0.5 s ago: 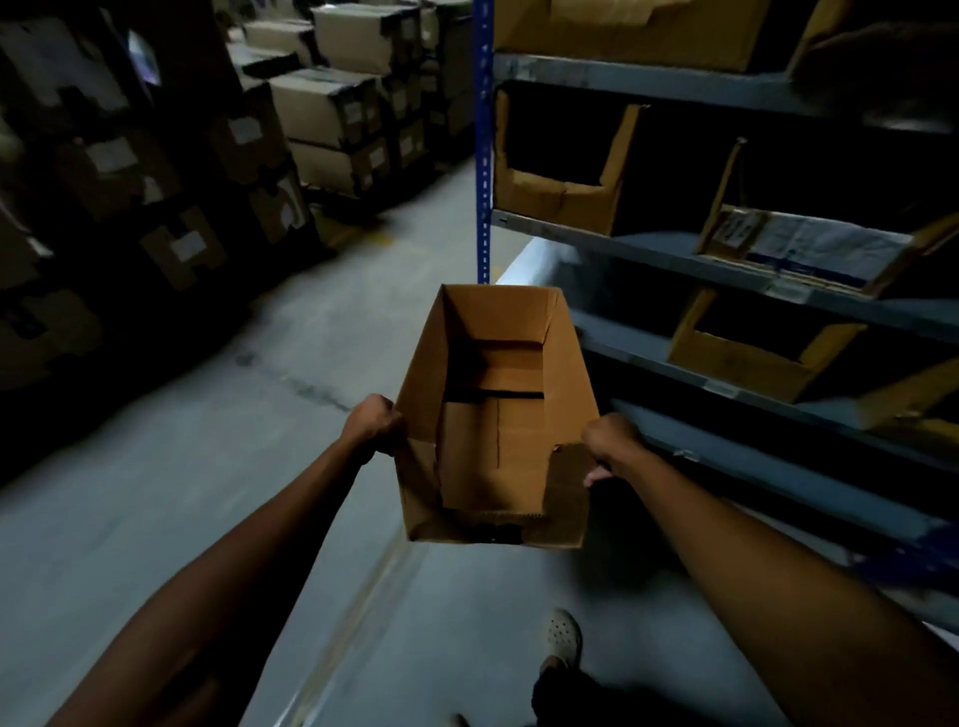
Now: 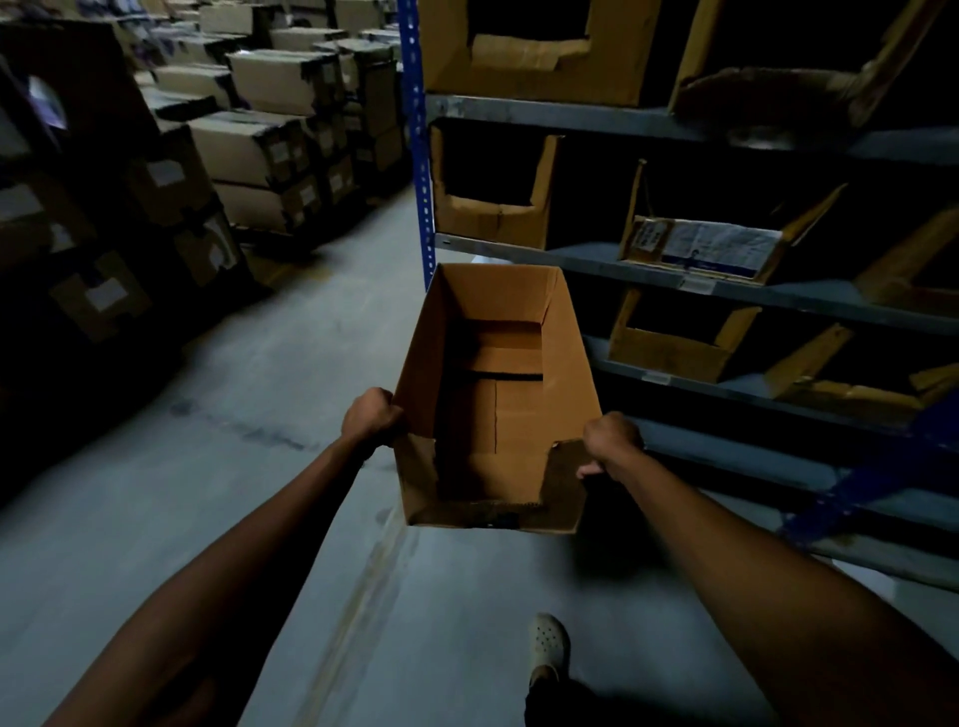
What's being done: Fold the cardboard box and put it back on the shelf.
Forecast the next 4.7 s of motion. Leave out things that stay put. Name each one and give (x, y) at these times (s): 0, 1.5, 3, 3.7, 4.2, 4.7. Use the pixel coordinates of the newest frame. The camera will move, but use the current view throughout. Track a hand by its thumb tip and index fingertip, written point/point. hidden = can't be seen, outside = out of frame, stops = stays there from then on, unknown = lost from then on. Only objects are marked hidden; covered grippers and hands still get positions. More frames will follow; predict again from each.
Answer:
open brown cardboard bin box: (494, 399) (500, 348) (480, 297) (491, 281) (501, 310) (499, 310)
left hand: (397, 421)/(403, 424) (403, 325)/(417, 352) (420, 282)/(418, 295) (456, 295)/(455, 288) (464, 322)/(477, 312) (462, 317)/(470, 316)
right hand: (589, 436)/(593, 434) (569, 379)/(576, 383) (515, 322)/(524, 318) (507, 305)/(508, 295) (502, 329)/(500, 328) (499, 325)/(496, 324)

